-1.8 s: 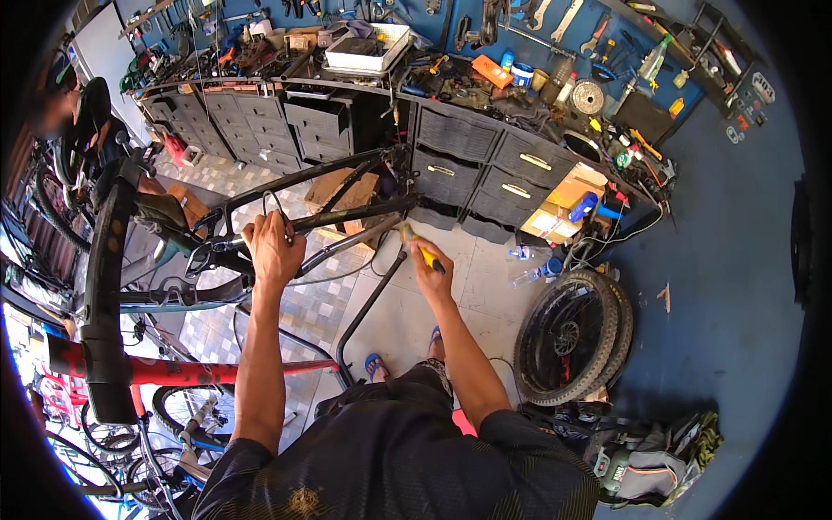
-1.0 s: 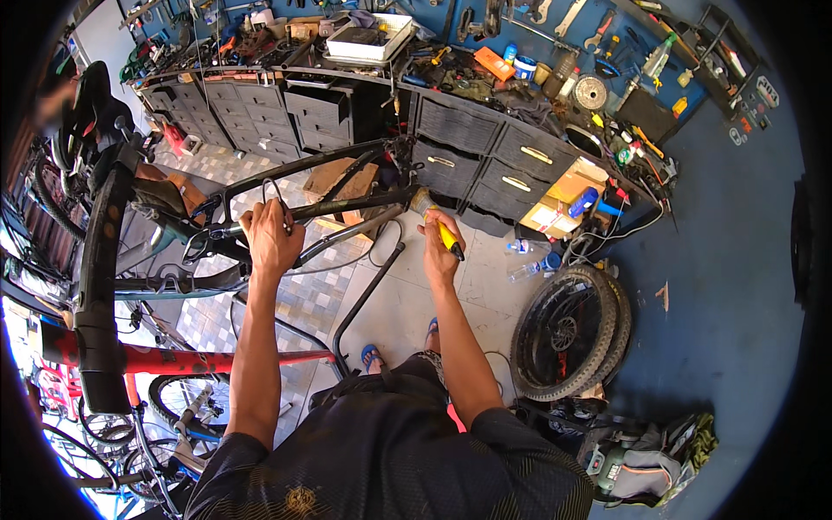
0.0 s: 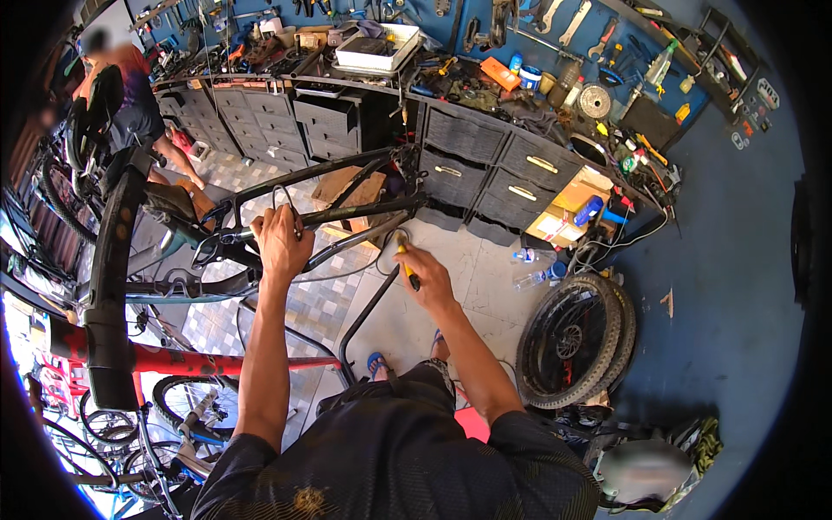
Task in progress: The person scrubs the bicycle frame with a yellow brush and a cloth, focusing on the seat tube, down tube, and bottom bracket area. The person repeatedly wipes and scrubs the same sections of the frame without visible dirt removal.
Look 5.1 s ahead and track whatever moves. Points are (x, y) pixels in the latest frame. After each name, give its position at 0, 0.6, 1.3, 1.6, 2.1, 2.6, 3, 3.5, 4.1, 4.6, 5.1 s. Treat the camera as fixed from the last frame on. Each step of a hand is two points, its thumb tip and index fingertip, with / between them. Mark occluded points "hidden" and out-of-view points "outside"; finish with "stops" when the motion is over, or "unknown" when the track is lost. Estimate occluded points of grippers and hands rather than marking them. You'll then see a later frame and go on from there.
yellow-handled brush: (407, 261) (413, 224) (411, 247) (355, 264) (395, 251) (357, 275) (344, 278) (497, 300) (538, 238) (437, 123) (358, 157)
left hand: (303, 232)/(295, 228) (306, 232)/(298, 226) (311, 229)/(302, 224) (312, 230)/(303, 224) (310, 228)/(302, 222) (308, 232)/(300, 225) (306, 232)/(298, 225) (334, 249)/(320, 241) (392, 283)/(367, 281) (440, 245)/(430, 248) (437, 162)/(435, 187)
right hand: (405, 260)/(400, 251) (395, 223)/(397, 217) (405, 243)/(405, 235) (351, 259)/(352, 248) (392, 246)/(388, 235) (354, 279)/(345, 265) (341, 283)/(332, 269) (486, 294)/(485, 292) (532, 236)/(532, 236) (436, 118)/(429, 122) (358, 161)/(362, 165)

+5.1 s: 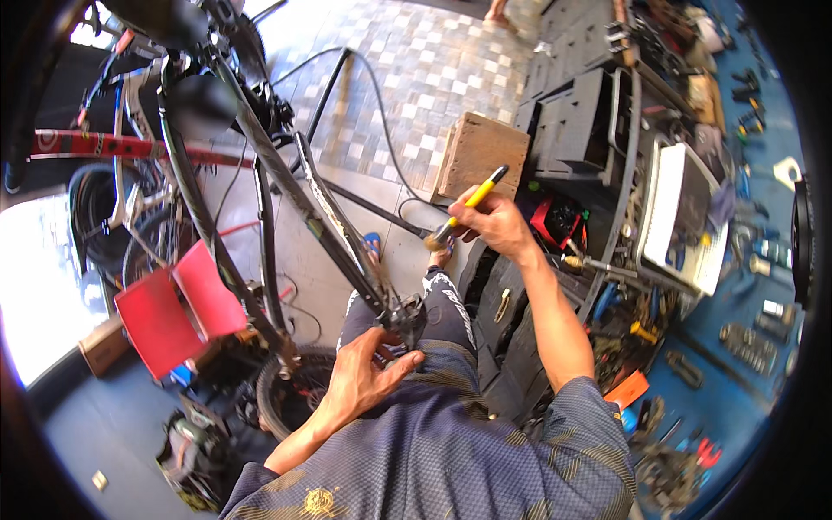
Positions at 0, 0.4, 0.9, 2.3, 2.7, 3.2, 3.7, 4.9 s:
yellow-handled brush: (468, 205) (436, 216) (402, 248) (393, 240) (397, 240) (402, 245) (411, 266) (442, 237)
left hand: (418, 356)/(388, 344) (432, 346)/(406, 338) (430, 343)/(407, 341) (426, 337)/(403, 331) (424, 337)/(402, 334) (422, 334)/(401, 327) (418, 329)/(398, 323) (406, 323)/(378, 313)
right hand: (455, 209)/(457, 211) (418, 236)/(422, 234) (393, 262)/(400, 254) (379, 260)/(389, 259) (382, 254)/(393, 256) (386, 265)/(396, 259) (394, 279)/(400, 263) (419, 252)/(422, 250)

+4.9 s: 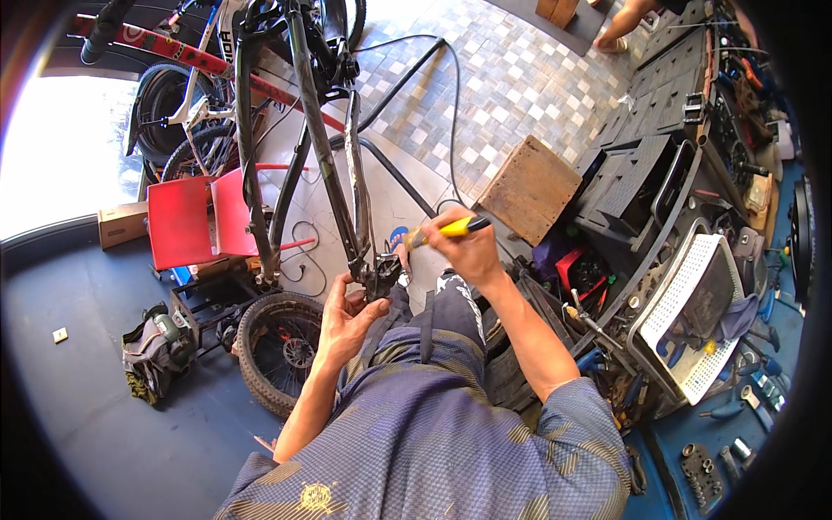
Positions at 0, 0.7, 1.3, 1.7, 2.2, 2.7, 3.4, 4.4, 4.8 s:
yellow-handled brush: (446, 231) (385, 227) (370, 277) (395, 225) (411, 234) (397, 273) (407, 279) (399, 209) (401, 227)
left hand: (384, 298)/(366, 280) (379, 297)/(360, 269) stops
right hand: (418, 237)/(423, 236) (370, 222)/(381, 226) (342, 268)/(361, 266) (380, 217)/(384, 234) (386, 222)/(395, 237) (372, 266)/(383, 270) (383, 271)/(390, 269) (364, 204)/(379, 219) (380, 204)/(391, 217)

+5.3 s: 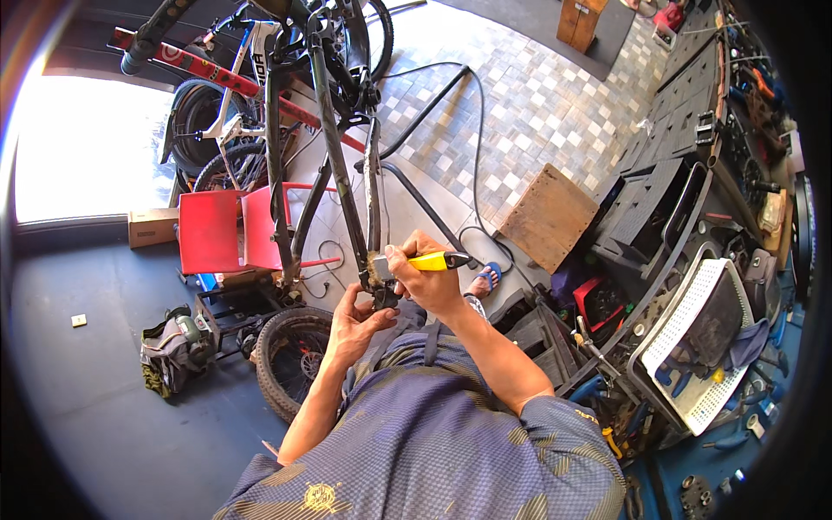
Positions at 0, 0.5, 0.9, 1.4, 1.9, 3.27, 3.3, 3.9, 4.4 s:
yellow-handled brush: (419, 263) (418, 246) (412, 253) (460, 191) (436, 215) (404, 171) (402, 158) (395, 233) (386, 219)
left hand: (391, 311)/(376, 288) (391, 311)/(376, 288) (391, 310)/(376, 286) (387, 310)/(372, 286) (388, 312)/(373, 287) (382, 334)/(368, 308) (382, 332)/(368, 307) (391, 318)/(376, 296) (399, 314)/(384, 287)
right hand: (389, 244)/(402, 256) (388, 241)/(401, 256) (384, 239)/(397, 251) (437, 177)/(439, 183) (410, 231)/(407, 219) (383, 172)/(384, 164) (383, 157)/(385, 151) (372, 241)/(367, 222) (360, 223)/(353, 209)

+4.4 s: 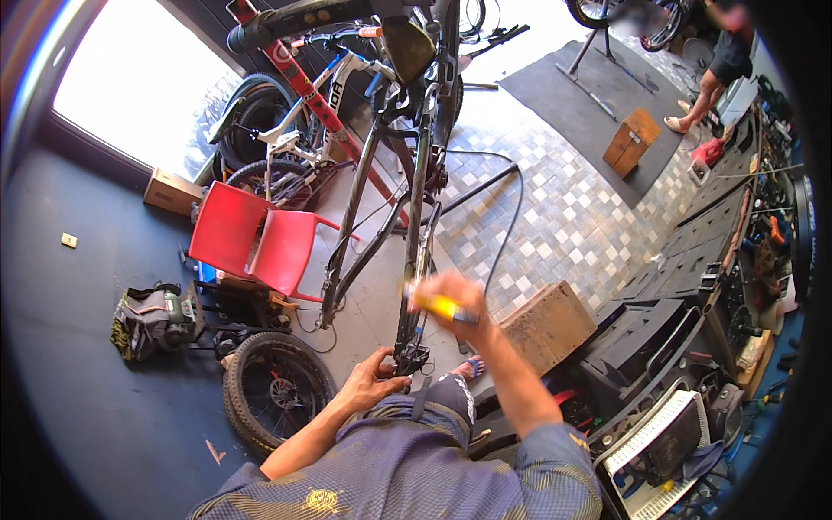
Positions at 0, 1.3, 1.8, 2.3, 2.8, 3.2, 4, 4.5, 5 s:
yellow-handled brush: (438, 305) (352, 342) (367, 330) (409, 511) outside outside outside outside outside
left hand: (408, 382)/(400, 354) (369, 221)/(370, 209) (364, 220)/(359, 215) (374, 192)/(369, 188) (389, 185)/(383, 185) (395, 184)/(390, 180) (396, 182)/(388, 180) (392, 191)/(385, 189) (392, 188)/(389, 184)
right hand: (413, 301)/(413, 289) (344, 324)/(355, 318) (343, 316)/(351, 310) (410, 501)/(422, 508) outside outside outside outside outside

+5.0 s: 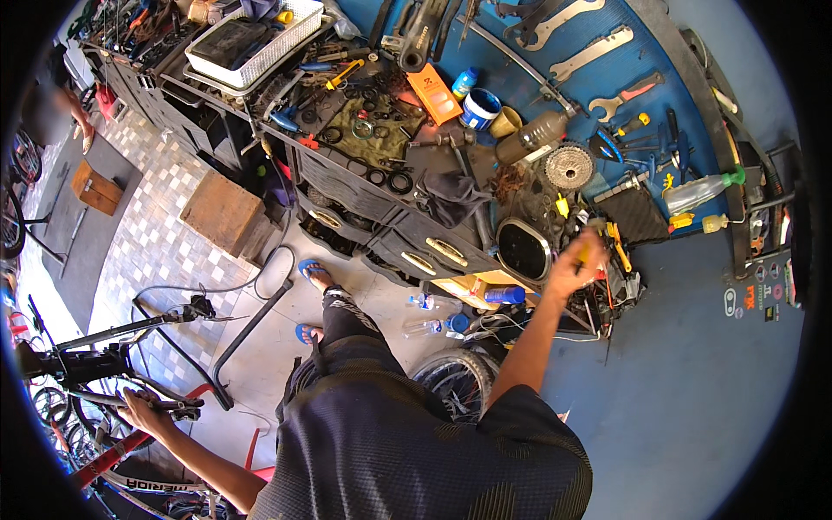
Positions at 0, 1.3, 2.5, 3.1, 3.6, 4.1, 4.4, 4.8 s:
yellow-handled brush: (581, 257) hidden (209, 368) (193, 384) (191, 376) (215, 370) stops
left hand: (122, 387)/(126, 393) (130, 394)/(131, 398) (118, 407)/(108, 411) stops
right hand: (575, 234)/(579, 229) (532, 232)/(532, 226) (209, 388)/(195, 381) (197, 395)/(182, 389) (192, 394)/(179, 389) (216, 390)/(204, 385) stops

